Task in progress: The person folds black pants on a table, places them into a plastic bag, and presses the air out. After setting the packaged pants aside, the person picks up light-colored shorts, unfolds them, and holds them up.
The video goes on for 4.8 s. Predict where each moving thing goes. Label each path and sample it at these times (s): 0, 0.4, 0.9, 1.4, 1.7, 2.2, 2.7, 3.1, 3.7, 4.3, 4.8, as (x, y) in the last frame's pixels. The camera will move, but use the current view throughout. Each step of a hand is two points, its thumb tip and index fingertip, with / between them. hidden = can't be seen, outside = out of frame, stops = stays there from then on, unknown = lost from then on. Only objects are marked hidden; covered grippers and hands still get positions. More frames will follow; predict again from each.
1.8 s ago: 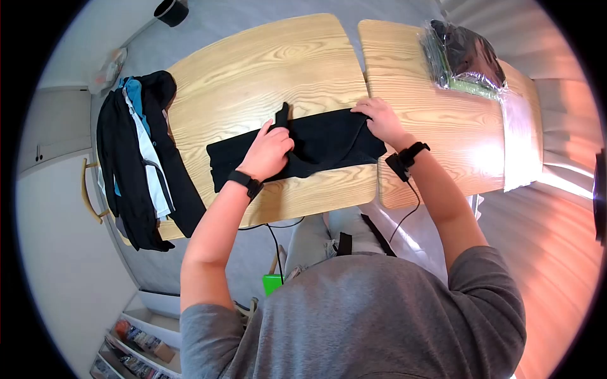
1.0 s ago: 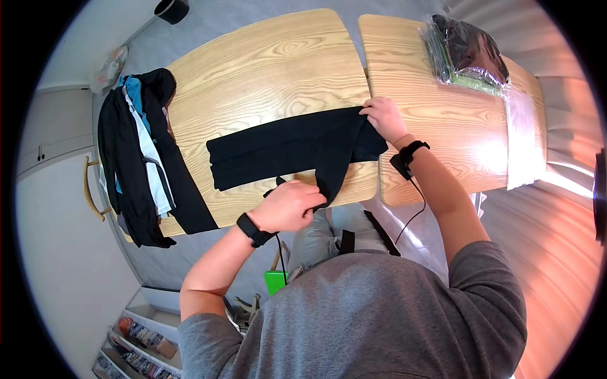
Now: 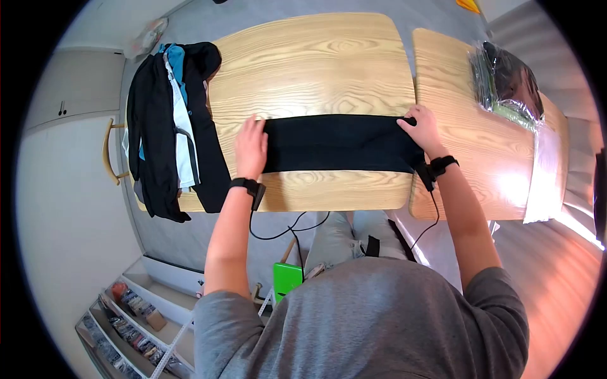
black pants: (340, 143) (332, 142) (331, 143) (332, 142) (333, 142) (334, 142) (334, 142) (315, 157) (305, 166) (337, 139) (348, 145)
left hand: (264, 132)/(262, 118) (272, 138)/(264, 121) (257, 127)/(248, 122) (254, 121)/(245, 120) (249, 124)/(247, 132) (251, 131)/(248, 141) (260, 135)/(250, 140) (242, 180)/(233, 183) (235, 195)/(236, 184) (371, 124)/(358, 123) (367, 120)/(365, 126)
right hand: (400, 120)/(410, 115) (340, 144)/(342, 123) unknown

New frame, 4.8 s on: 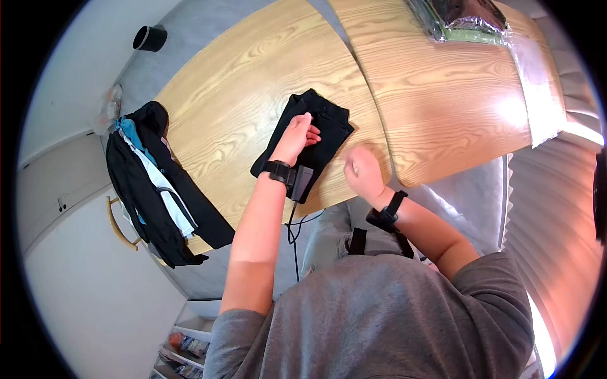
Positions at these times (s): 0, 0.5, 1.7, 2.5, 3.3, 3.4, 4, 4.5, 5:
clear plastic bag: hidden hidden hidden hidden hidden hidden (552, 102) (547, 95) (541, 120)
left hand: (309, 112)/(314, 117) (296, 118)/(282, 100) (309, 155)/(294, 120) (311, 177)/(295, 142) (314, 177)/(292, 142) (314, 177)/(293, 143) (307, 168)/(287, 146) (344, 183)/(332, 156) (520, 141)/(515, 117)
right hand: (345, 164)/(342, 156) (332, 125)/(337, 109) (302, 128)/(296, 110) (298, 149)/(288, 132) (319, 125)/(313, 101) (378, 126)/(377, 111) (534, 122)/(535, 121) (529, 102)/(528, 104) (516, 158)/(514, 156)

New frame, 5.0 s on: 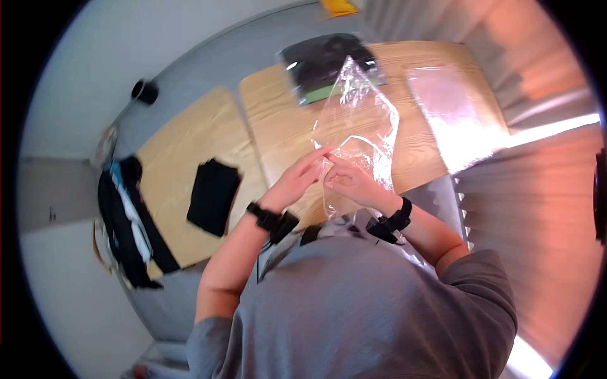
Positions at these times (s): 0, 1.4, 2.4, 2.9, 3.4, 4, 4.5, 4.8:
black pants: (213, 196) (221, 195) (249, 197) (251, 196) (243, 203) (237, 213) (212, 234) (204, 224)
clear plastic bag: (356, 137) (187, 197) (190, 192) (190, 192) (190, 192) (184, 191) stops
left hand: (323, 166)/(328, 147) (168, 222)/(168, 215) (239, 201)/(237, 196) (248, 219)/(243, 195) (246, 240)/(248, 218) (202, 235)/(194, 220) (191, 225)/(180, 208) (198, 233)/(188, 216)
right hand: (331, 182)/(332, 181) (231, 186)/(231, 183) (255, 206)/(255, 187) (258, 197)/(263, 194) (253, 205)/(255, 200) (240, 214)/(248, 205) (212, 240)/(222, 219) (203, 225)/(211, 207)

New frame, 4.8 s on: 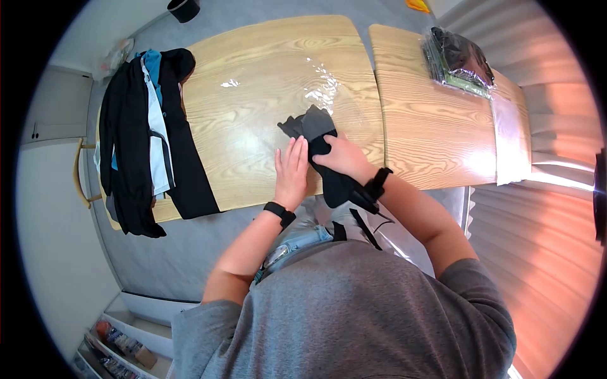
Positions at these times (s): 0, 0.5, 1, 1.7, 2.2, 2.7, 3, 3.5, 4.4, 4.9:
black pants: (324, 156) (320, 129) (320, 131) (284, 95) (252, 80) (250, 82) (247, 82) (253, 88) (299, 107) (300, 106)
clear plastic bag: (286, 109) (292, 105) (296, 114) (287, 103) (267, 104) (263, 104) (261, 104) (269, 115) (303, 133) (305, 133)
left hand: (300, 166)/(304, 139) (312, 179)/(317, 154) (302, 181)/(292, 183) (286, 178)/(284, 182) (288, 185)/(286, 188) (286, 184)/(283, 187) (285, 185)/(281, 189) (224, 169)/(227, 170) (247, 144)/(248, 138) (260, 156)/(269, 144)
right hand: (317, 157)/(326, 137) (319, 120)/(331, 117) (329, 126)/(332, 125) (303, 93)/(289, 95) (266, 83)/(256, 85) (277, 79)/(295, 65) (277, 94)/(282, 70) (332, 100)/(333, 108) (365, 130)/(364, 127) (354, 140)/(338, 129)

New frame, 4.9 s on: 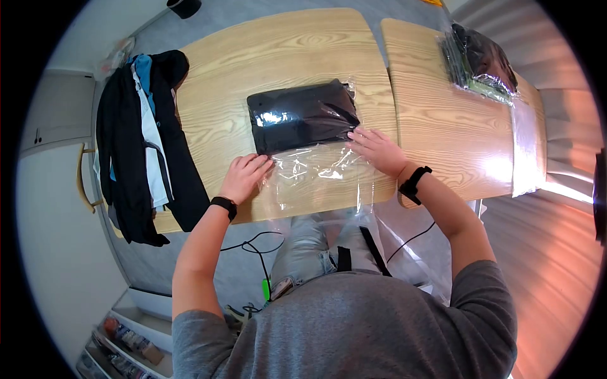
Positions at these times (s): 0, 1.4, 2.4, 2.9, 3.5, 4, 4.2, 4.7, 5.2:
black pants: (303, 117) (305, 141) (310, 140) (307, 146) (307, 140) (304, 134) stops
clear plastic bag: (309, 147) (307, 146) (310, 139) (312, 144) (310, 131) stops
left hand: (260, 172)/(269, 158) (258, 150)/(259, 173) (254, 158)/(262, 177) (262, 163)/(268, 175) (304, 154)/(302, 124) (303, 154)/(301, 122) (302, 152)/(300, 122) (299, 150)/(302, 124) (309, 162)/(310, 133)
right hand: (364, 153)/(348, 141) (370, 131)/(374, 123) (372, 144)/(368, 150) (317, 153)/(318, 135) (309, 142)/(305, 119) (308, 141)/(304, 117) (311, 141)/(306, 116) (320, 152)/(316, 133) (319, 150)/(314, 131)

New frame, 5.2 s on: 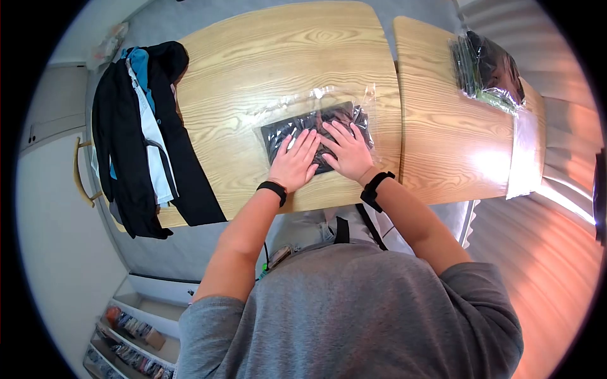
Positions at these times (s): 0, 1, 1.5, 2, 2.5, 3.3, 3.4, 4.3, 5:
black pants: (315, 140) (316, 146) (321, 142) (307, 137) (304, 117) (318, 137) stops
clear plastic bag: (317, 133) (316, 139) (321, 136) (306, 134) (304, 116) (319, 143) (317, 142) (321, 148) (320, 149)
left hand: (315, 164)/(317, 136) (303, 175)/(307, 156) (282, 178)/(285, 156) (253, 150)/(244, 120) (260, 137)/(250, 117) (272, 154)/(268, 151) (273, 153)/(270, 154) (283, 197)/(287, 181) (300, 199)/(310, 182)
right hand: (325, 153)/(321, 134) (351, 167)/(346, 151) (364, 169)/(355, 152) (368, 135)/(375, 120) (361, 120)/(369, 106) (362, 153)/(370, 142) (358, 155)/(362, 159) (345, 175)/(337, 143) (345, 166)/(335, 140)

